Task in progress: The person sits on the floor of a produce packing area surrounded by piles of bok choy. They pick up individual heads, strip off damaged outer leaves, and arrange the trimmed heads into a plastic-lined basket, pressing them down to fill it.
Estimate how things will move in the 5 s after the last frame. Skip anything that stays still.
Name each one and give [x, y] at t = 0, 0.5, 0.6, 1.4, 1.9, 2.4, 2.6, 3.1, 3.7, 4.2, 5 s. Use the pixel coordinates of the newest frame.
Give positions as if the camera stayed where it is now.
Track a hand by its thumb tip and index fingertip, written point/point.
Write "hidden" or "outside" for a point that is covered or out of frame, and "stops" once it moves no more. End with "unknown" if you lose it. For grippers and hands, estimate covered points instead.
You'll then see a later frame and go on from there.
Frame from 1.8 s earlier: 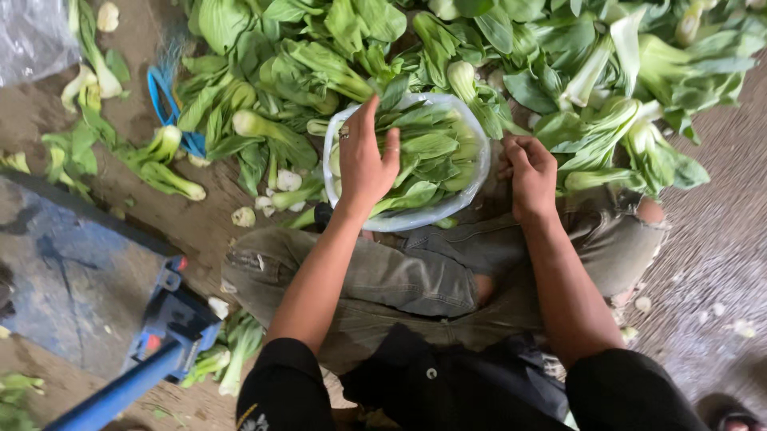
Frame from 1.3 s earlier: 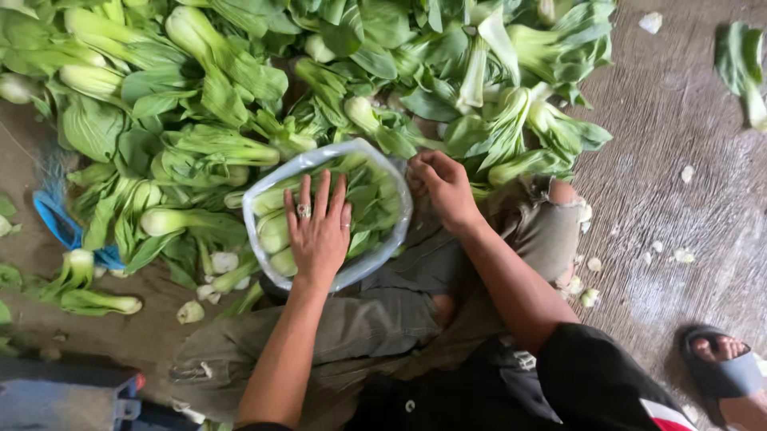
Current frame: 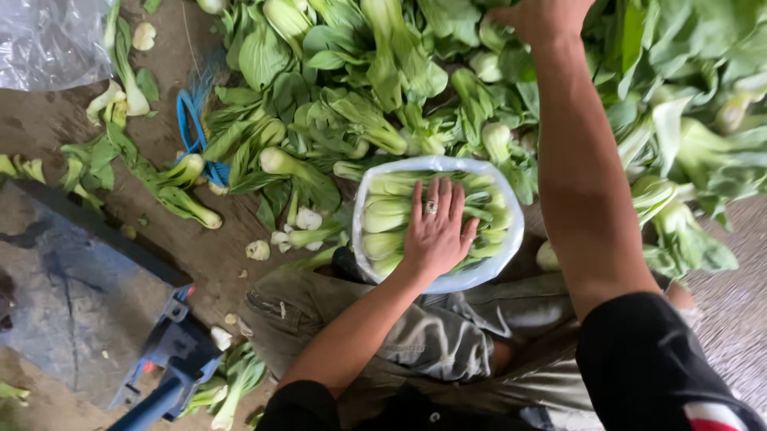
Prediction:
small bok choy head: hidden hidden hidden [541, 225] [422, 231] [417, 223] [453, 248] [507, 287] [525, 318] [451, 262] [425, 264]
bok choy head: hidden hidden hidden [593, 212] [593, 212] [547, 170] [598, 218] [527, 332] [495, 350] [479, 347] [475, 362]
leafy bunch of bok choy: [637, 30] [613, 35] [622, 61] [623, 200] hidden hidden hidden hidden hidden hidden hidden
left hand: [477, 220]/[457, 183] [476, 211]/[462, 178] [473, 202]/[464, 174] [559, 251]/[544, 209] [429, 227]/[426, 180] [453, 219]/[424, 178] [488, 264]/[468, 187] [550, 331]/[523, 224] [542, 342]/[539, 250] [475, 283]/[467, 205] [457, 268]/[436, 205]

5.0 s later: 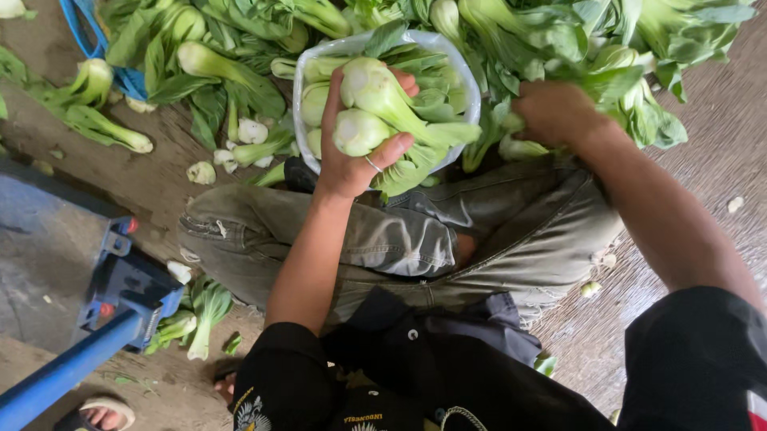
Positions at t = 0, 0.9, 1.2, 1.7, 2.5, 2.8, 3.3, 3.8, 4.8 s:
clear plastic bag of bok choy: [388, 105] [388, 105] [388, 105] [388, 105] [388, 105] [388, 105] [388, 105] [388, 105] [369, 123]
small bok choy head: [374, 140] [426, 140] [433, 138] [448, 163] [521, 187] [533, 239] [501, 302] [272, 263] [419, 141]
bok choy head: [386, 98] [393, 138] [370, 130] [388, 161] [471, 170] [511, 213] [567, 290] [256, 246] [503, 78]
pair of bok choy heads: [545, 102] [544, 137] [514, 118] [517, 79] [582, 124] [574, 145] [520, 204] [252, 170] [420, 71]
left hand: [409, 139]/[380, 69] [463, 146]/[452, 77] [476, 156]/[447, 67] [487, 184]/[465, 70] [569, 221]/[530, 102] [536, 282]/[515, 116] [509, 317]/[497, 176] [341, 228]/[264, 158] [430, 170]/[410, 73]
right hand: [518, 145]/[519, 126] [562, 94]/[553, 23] [503, 154]/[523, 75] [519, 107]/[542, 34] [567, 178]/[585, 98] [505, 211]/[555, 121] [519, 233]/[550, 151] [544, 140]/[507, 81] [445, 115]/[440, 117]

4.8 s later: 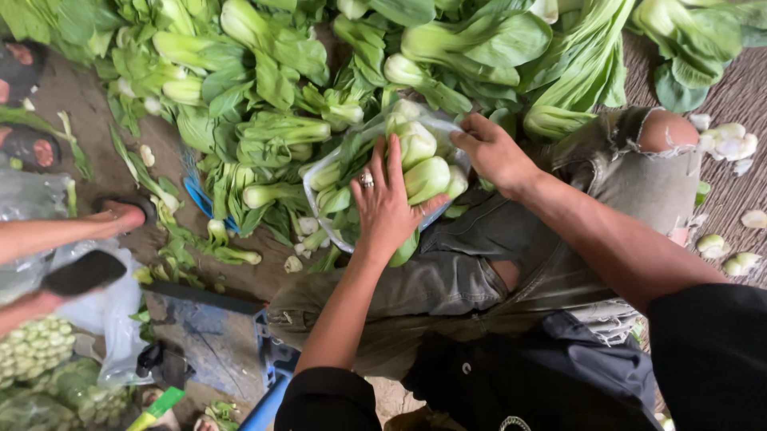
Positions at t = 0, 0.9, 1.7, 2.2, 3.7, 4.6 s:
clear plastic bag of bok choy: [383, 182] [390, 175] [388, 169] [390, 165] [406, 198] [409, 173]
small bok choy head: [425, 183] [434, 169] [421, 175] [421, 175] hidden hidden
bok choy head: [413, 146] [420, 136] [400, 127] [400, 116] hidden hidden
left hand: [452, 201]/[388, 133] [448, 186]/[405, 129] [403, 133]/[380, 101] [410, 129]/[388, 105] [419, 233]/[389, 210] [409, 200]/[382, 167]
right hand: [454, 136]/[455, 136] [424, 106]/[418, 107] [418, 91]/[430, 69] [426, 133]/[439, 99] [414, 263]/[399, 238] [402, 222]/[403, 198]

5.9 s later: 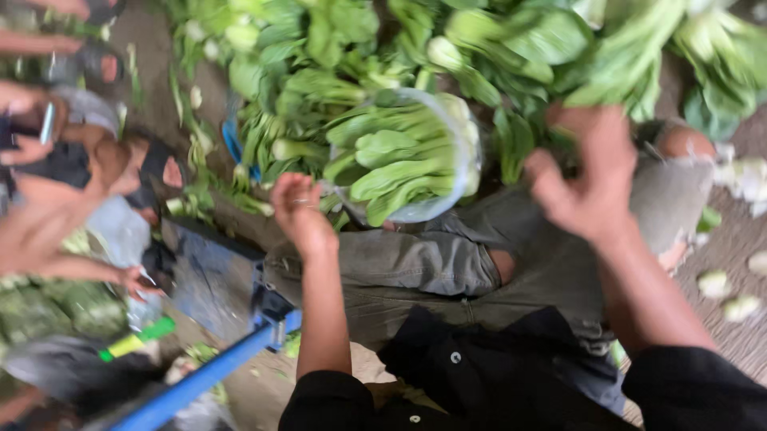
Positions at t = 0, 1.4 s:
clear plastic bag of bok choy: [405, 156] [421, 156]
left hand: [303, 182]/[290, 173] [385, 119]/[397, 103]
right hand: [528, 159]/[544, 123] [448, 194]/[402, 117]

